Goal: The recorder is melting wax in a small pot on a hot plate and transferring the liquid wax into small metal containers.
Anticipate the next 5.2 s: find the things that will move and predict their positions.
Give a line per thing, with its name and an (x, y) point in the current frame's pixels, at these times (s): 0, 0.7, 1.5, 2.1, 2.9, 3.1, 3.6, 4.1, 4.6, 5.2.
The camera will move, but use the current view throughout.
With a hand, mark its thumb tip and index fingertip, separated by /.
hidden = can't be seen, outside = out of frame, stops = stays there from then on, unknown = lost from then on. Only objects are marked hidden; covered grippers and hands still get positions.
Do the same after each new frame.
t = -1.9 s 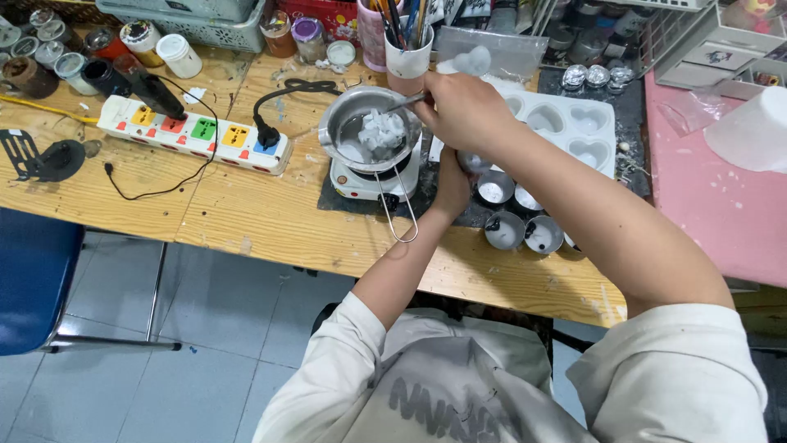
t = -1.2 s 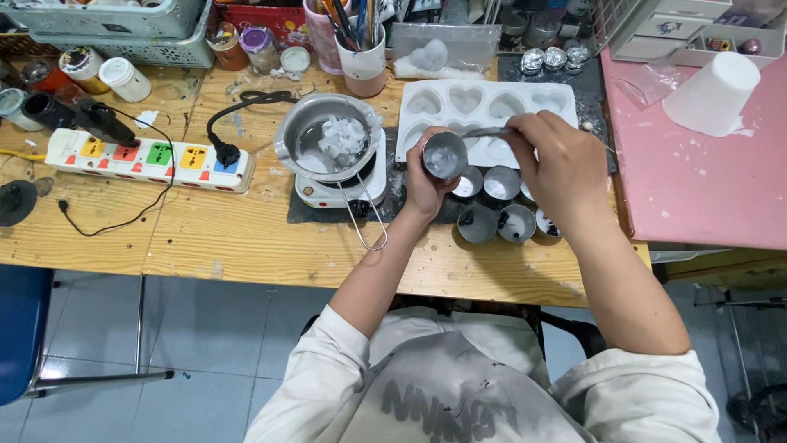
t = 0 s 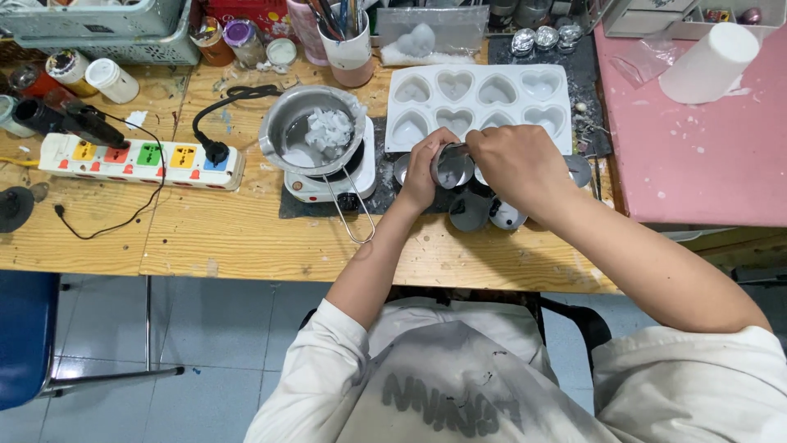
small metal cup: (451, 165) (444, 157) (443, 149) (450, 151) (439, 145) (442, 145) (436, 147) (436, 148) (447, 153) (460, 157)
metal spoon: (462, 148) (458, 139) (461, 136) (459, 135) (474, 130) (466, 129) (445, 133) (451, 135) (462, 140) (472, 143)
left hand: (433, 142)/(456, 150) (426, 133)/(448, 145) (425, 126)/(445, 139) (429, 131)/(445, 136) (417, 123)/(441, 136) (419, 122)/(446, 135) (412, 129)/(437, 134) (409, 129)/(438, 131) (431, 125)/(455, 145) (444, 129)/(470, 146)
right hand: (477, 151)/(485, 151) (462, 145)/(480, 149) (462, 138)/(482, 146) (458, 139)/(477, 144) (476, 134)/(502, 141) (476, 136)/(492, 142) (470, 150)/(469, 145) (472, 150)/(472, 145) (474, 148)/(481, 151) (472, 146)/(492, 152)

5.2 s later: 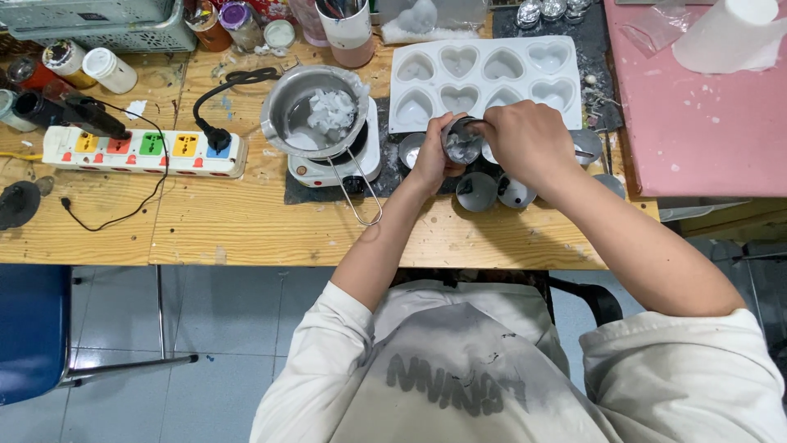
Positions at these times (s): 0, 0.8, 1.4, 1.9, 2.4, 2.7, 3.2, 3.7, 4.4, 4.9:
small metal cup: (462, 140) (457, 138) (457, 137) (454, 133) (447, 130) (452, 129) (447, 129) (451, 132) (447, 132) (440, 137)
metal spoon: (475, 126) (469, 124) (467, 136) (462, 140) (456, 129) (465, 132) (372, 70) (351, 96) (362, 81) (362, 97)
left hand: (446, 112)/(472, 129) (436, 109)/(461, 120) (438, 114)/(459, 128) (437, 111)/(454, 118) (428, 110)/(446, 115) (429, 109)/(442, 114) (422, 112)/(442, 107) (431, 113)/(444, 133) (418, 111)/(448, 122) (413, 107)/(444, 132)
right hand: (475, 128)/(496, 133) (492, 139)/(494, 138) (469, 142)/(486, 150) (456, 144)/(474, 165) (453, 138)/(476, 145) (460, 136)/(479, 161) (366, 82)/(400, 96) (360, 103)/(358, 89) (386, 81)/(362, 65) (369, 105)/(352, 86)

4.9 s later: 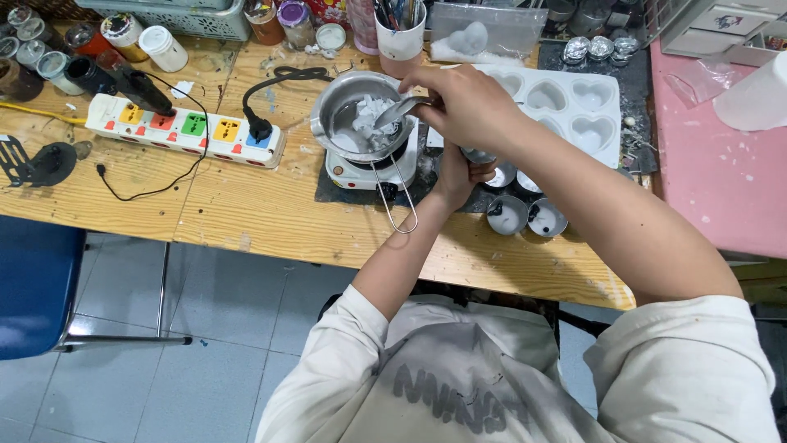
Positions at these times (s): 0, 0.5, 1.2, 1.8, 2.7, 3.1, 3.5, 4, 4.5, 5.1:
small metal cup: (478, 151) (482, 141) (487, 154) (496, 158) (500, 155) (503, 150) (504, 165) (514, 160) (515, 153) (508, 155)
metal spoon: (413, 102) (517, 118) hidden hidden (503, 170) (510, 163) (513, 167) (516, 171) (519, 175) (514, 179)
left hand: (456, 119)/(483, 148) (456, 117)/(499, 134) (472, 118)/(502, 144) (482, 127)/(503, 145) (490, 131)/(507, 135) (492, 141)/(516, 120) (493, 127)/(514, 157) (508, 136)/(524, 149) (502, 139)/(527, 132) (502, 136)/(504, 139)
right hand: (419, 111)/(406, 90) (526, 122)/(532, 112) (526, 151)/(525, 145) (520, 166)/(519, 161) (501, 160)/(499, 180) (512, 159)/(518, 172) (530, 174)/(532, 172) (514, 169)/(512, 187) (516, 163)/(514, 183) (516, 159)/(522, 170)

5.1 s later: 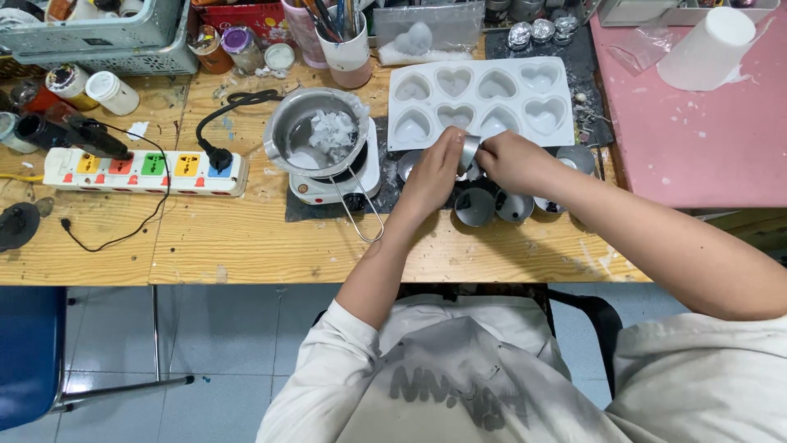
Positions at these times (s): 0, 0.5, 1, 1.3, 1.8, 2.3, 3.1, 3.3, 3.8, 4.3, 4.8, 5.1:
small metal cup: (469, 153) (465, 149) (459, 145) (455, 147) (457, 155) (464, 151) (455, 152) (451, 156) (453, 162) (456, 172) (456, 177) (465, 169)
metal spoon: (477, 175) (474, 178) (480, 153) (420, 92) (351, 113) (487, 114) hidden hidden hidden (555, 211) (564, 213) (528, 195)
left hand: (458, 136)/(463, 138) (448, 136)/(473, 136) (427, 129)/(456, 127) (428, 130)/(451, 139) (431, 131)/(457, 139) (441, 127)/(474, 146) (428, 136)/(458, 128) (425, 138)/(459, 134) (445, 133)/(471, 151) (451, 144)/(463, 167) (457, 151)/(457, 176) (454, 147)/(469, 153)
right hand: (478, 155)/(487, 165) (471, 171)/(474, 186) (477, 140)/(482, 169) (412, 99)/(427, 127) (354, 126)/(359, 102) (484, 119)/(493, 109) (487, 155)/(487, 150) (481, 160)/(482, 154) (481, 168)/(481, 155) (479, 179)/(481, 176) (480, 184)/(484, 185) (488, 182)/(483, 174)

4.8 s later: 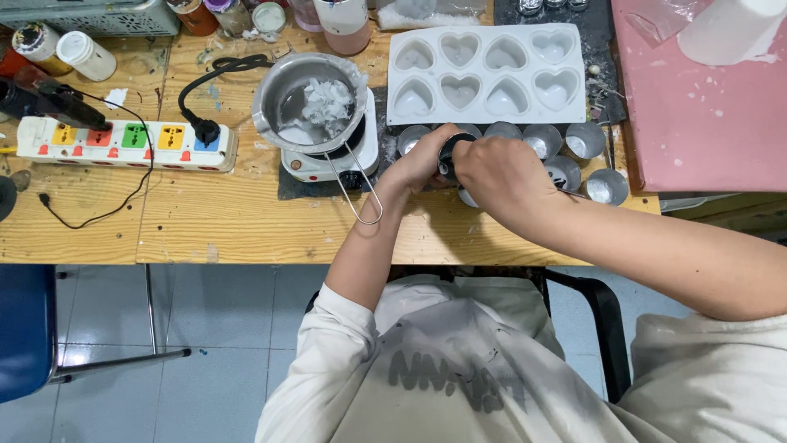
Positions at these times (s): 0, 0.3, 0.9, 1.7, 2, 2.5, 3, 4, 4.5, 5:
small metal cup: (454, 155) (464, 146) (470, 143) (450, 128) (445, 126) (443, 125) (427, 127) (442, 151) (451, 147) (462, 137)
metal spoon: (569, 193) (531, 174) (476, 146) (362, 62) (342, 62) (469, 112) (435, 112) (552, 184) hidden hidden
left hand: (456, 127)/(455, 154) (453, 123)/(468, 129) (456, 115)/(468, 125) (424, 105)/(447, 127) (430, 113)/(436, 104) (409, 110)/(447, 96) (395, 119)/(427, 100) (442, 122)/(454, 143) (442, 118)/(454, 141) (449, 109)/(460, 126)
right hand: (481, 163)/(485, 163) (489, 160)/(484, 152) (474, 147)/(476, 156) (345, 77)/(381, 74) (340, 71)/(359, 60) (467, 118)/(496, 116) (460, 125)/(461, 123) (467, 158)/(471, 154) (483, 166)/(473, 152) (467, 142)/(472, 149)

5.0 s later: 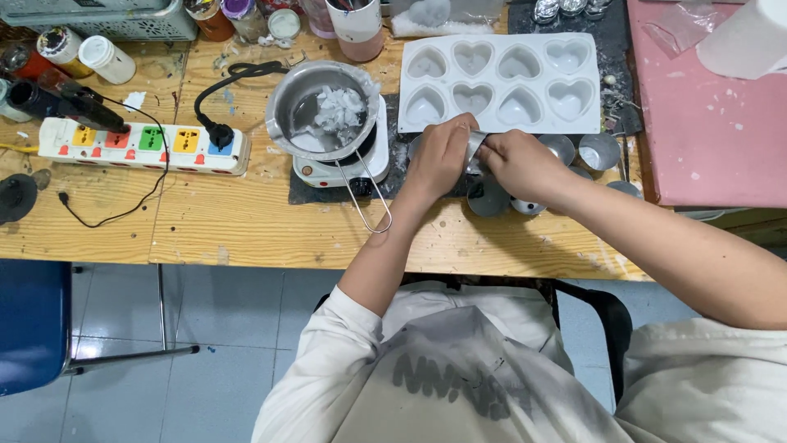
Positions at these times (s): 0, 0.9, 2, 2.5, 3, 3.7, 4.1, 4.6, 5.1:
small metal cup: (475, 148) (461, 142) (467, 145) (465, 152) (475, 153) (471, 155) (462, 149) (457, 142) (450, 143)
metal spoon: hidden (351, 95) (489, 130) (488, 137) (487, 144) (498, 182) (496, 168) (366, 105) (368, 102)
left hand: (463, 121)/(472, 137) (432, 114)/(455, 128) (443, 114)/(471, 119) (454, 124)/(477, 144) (460, 126)/(478, 140) (461, 144)/(481, 127) (430, 144)/(459, 120) (431, 122)/(446, 128) (466, 144)/(436, 108)
right hand: (480, 153)/(484, 160) (342, 114)/(355, 84) (522, 137)/(509, 125) (501, 164)/(493, 148) (482, 159)/(487, 163) (482, 170)/(475, 181) (478, 148)/(485, 173) (356, 130)/(364, 81) (362, 121)/(372, 72)

